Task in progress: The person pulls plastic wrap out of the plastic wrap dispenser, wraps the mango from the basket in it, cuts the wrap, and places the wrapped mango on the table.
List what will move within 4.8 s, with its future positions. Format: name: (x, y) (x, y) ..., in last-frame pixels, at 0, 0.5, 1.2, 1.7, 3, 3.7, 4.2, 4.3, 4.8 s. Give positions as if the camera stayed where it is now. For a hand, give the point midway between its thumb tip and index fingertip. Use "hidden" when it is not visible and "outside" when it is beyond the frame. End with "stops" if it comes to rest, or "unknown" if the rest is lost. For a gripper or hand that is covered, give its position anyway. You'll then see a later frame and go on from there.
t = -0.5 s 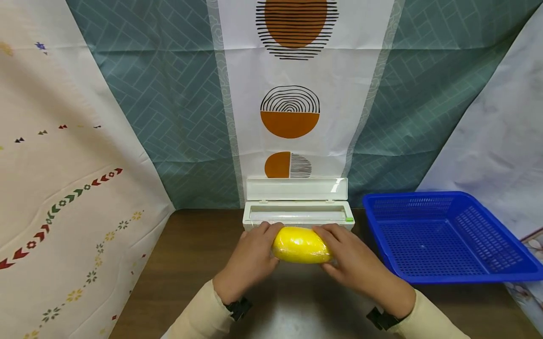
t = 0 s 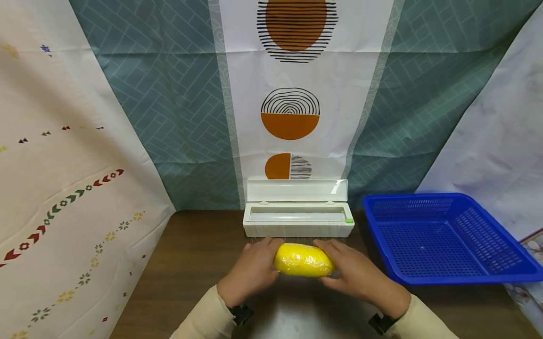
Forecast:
yellow mango: (303, 260) (301, 266) (296, 264) (299, 260) (302, 251) (302, 245) (301, 243) (301, 243) (306, 246)
left hand: (278, 259) (279, 268) (281, 267) (293, 257) (297, 249) (301, 243) (300, 242) stops
right hand: (315, 261) (311, 267) (299, 266) (299, 261) (302, 249) (303, 243) (304, 244) (304, 243) (329, 222)

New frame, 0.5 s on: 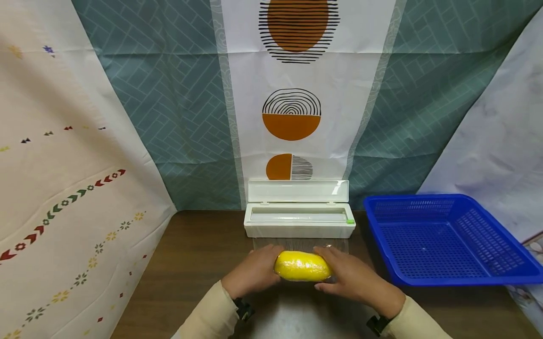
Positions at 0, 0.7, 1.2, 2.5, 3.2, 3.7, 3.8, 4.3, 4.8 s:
yellow mango: (302, 266) (297, 265) (300, 260) (303, 251) (302, 246) (302, 244) (302, 244) (307, 246) (309, 246)
left hand: (280, 269) (282, 268) (294, 258) (298, 250) (302, 243) (301, 242) (301, 242) (299, 241) (307, 235)
right hand: (312, 268) (300, 266) (300, 261) (303, 249) (304, 244) (305, 244) (305, 244) (330, 223) (342, 221)

